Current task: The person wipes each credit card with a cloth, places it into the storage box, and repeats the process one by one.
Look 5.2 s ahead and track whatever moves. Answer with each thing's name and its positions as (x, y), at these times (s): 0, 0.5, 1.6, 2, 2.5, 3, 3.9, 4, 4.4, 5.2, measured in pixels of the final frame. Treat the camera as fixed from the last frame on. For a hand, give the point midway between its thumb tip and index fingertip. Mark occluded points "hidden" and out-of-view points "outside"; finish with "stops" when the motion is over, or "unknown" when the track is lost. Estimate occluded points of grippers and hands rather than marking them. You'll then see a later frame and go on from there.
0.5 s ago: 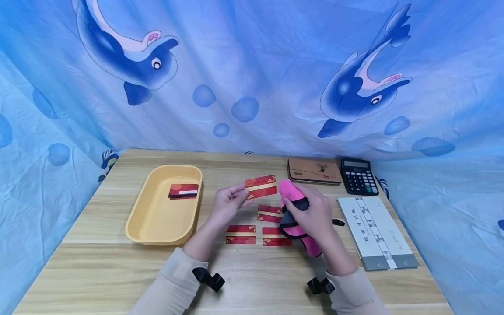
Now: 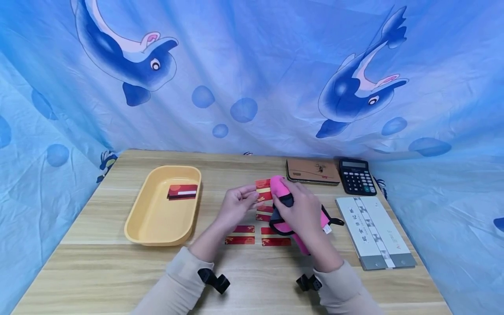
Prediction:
pink and dark gray cloth: (285, 212) (279, 214) (284, 215) (297, 215) (298, 215) (294, 216) (283, 213) (280, 215) (281, 216) (277, 216)
red card with gold stripe: (268, 190) (273, 188) (265, 194) (260, 188) (252, 182) (259, 188) (267, 193) (277, 188) (270, 192) (278, 190)
left hand: (255, 191) (256, 193) (249, 195) (242, 187) (237, 187) (242, 188) (257, 195) stops
right hand: (272, 189) (264, 194) (272, 194) (287, 192) (290, 192) (283, 193) (269, 192) (263, 195) (266, 196) (259, 199)

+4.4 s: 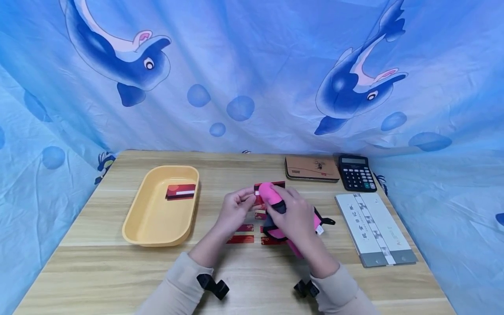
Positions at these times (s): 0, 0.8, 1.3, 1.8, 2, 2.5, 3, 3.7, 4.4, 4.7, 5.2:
pink and dark gray cloth: (279, 215) (274, 216) (290, 214) (297, 215) (298, 214) (299, 215) (301, 217) (302, 218) (306, 217) stops
red card with gold stripe: (267, 192) (275, 189) (261, 192) (242, 188) (230, 182) (197, 173) (178, 180) (180, 193) stops
left hand: (253, 194) (255, 194) (245, 194) (223, 191) (211, 185) (175, 176) (156, 179) (159, 184) (200, 179) (223, 189) (243, 204)
right hand: (264, 195) (256, 198) (277, 190) (285, 191) (286, 190) (289, 191) (291, 193) (292, 193) (297, 193) (298, 193) (299, 196)

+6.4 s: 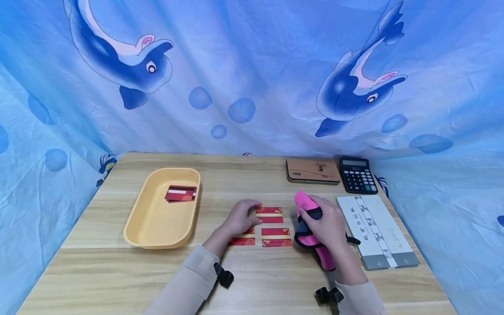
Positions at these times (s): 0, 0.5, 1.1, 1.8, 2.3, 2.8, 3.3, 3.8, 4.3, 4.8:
pink and dark gray cloth: (310, 227) (311, 227) (311, 220) (299, 212) (287, 212) (283, 218) (298, 211) (281, 217) (302, 213) (308, 218)
red card with gold stripe: (269, 215) (267, 214) (267, 193) (277, 188) (284, 186) (288, 189) (277, 191) (284, 188) (275, 191) (267, 182)
left hand: (258, 214) (255, 209) (254, 197) (267, 190) (270, 191) (270, 195) (264, 192) (266, 193) (257, 191) (252, 186)
right hand: (301, 202) (301, 203) (302, 195) (290, 186) (274, 194) (268, 202) (288, 187) (267, 199) (293, 189) (303, 193)

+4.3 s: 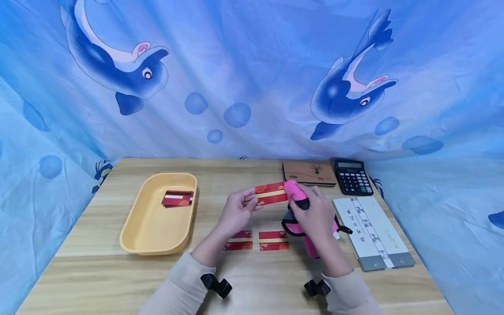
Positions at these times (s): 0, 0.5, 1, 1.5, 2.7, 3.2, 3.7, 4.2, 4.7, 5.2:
pink and dark gray cloth: (298, 215) (304, 220) (303, 218) (292, 218) (289, 216) (278, 216) (289, 220) (300, 221) (308, 224) (311, 224)
red card with gold stripe: (272, 193) (263, 185) (258, 188) (262, 188) (268, 186) (277, 189) (265, 192) (235, 184) (202, 179) (174, 182)
left hand: (254, 194) (249, 189) (242, 190) (245, 190) (252, 189) (260, 197) (249, 195) (217, 188) (182, 182) (153, 185)
right hand: (289, 191) (299, 195) (297, 194) (282, 194) (274, 195) (262, 198) (272, 201) (288, 199) (299, 198) (302, 199)

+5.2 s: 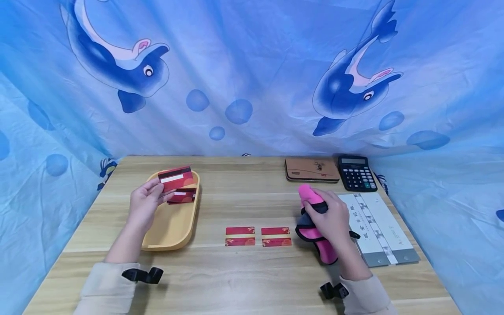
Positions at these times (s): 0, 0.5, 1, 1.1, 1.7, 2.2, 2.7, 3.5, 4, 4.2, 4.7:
pink and dark gray cloth: (313, 220) (315, 222) (318, 224) (318, 224) (321, 225) (321, 227) (320, 229) (318, 228) (318, 226) (313, 220) (290, 213)
red card with gold stripe: (176, 179) (178, 193) (182, 197) (181, 197) (177, 199) stops
red card with gold stripe: (240, 236) (240, 236) (240, 236) (240, 236) (240, 236) (240, 236) (240, 236) (241, 239) (236, 228) (244, 210) (262, 189)
left hand: (156, 182) (157, 192) (160, 194) (161, 194) (167, 185) (208, 201) (234, 234) (227, 240) (225, 230) (229, 212) (249, 188)
right hand: (304, 196) (306, 197) (308, 197) (309, 198) (312, 198) (314, 199) (313, 202) (311, 203) (311, 198) (305, 192) (278, 189)

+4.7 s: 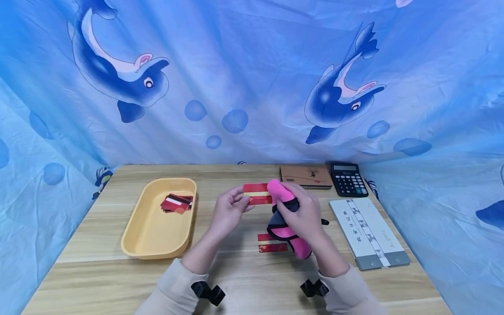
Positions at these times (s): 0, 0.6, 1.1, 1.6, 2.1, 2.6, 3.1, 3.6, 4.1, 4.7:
pink and dark gray cloth: (285, 216) (274, 219) (291, 215) (277, 217) (290, 214) (295, 211) (300, 213) (302, 215) (300, 216) (295, 215)
red card with gold stripe: (258, 193) (269, 189) (266, 191) (271, 189) (259, 192) (236, 190) (192, 182) (176, 188) (191, 180) (205, 181)
left hand: (245, 193) (253, 192) (250, 192) (256, 196) (243, 194) (219, 192) (171, 184) (154, 189) (171, 184) (189, 182)
right hand: (274, 193) (255, 203) (274, 196) (259, 202) (273, 196) (282, 190) (290, 190) (292, 191) (291, 194) (285, 193)

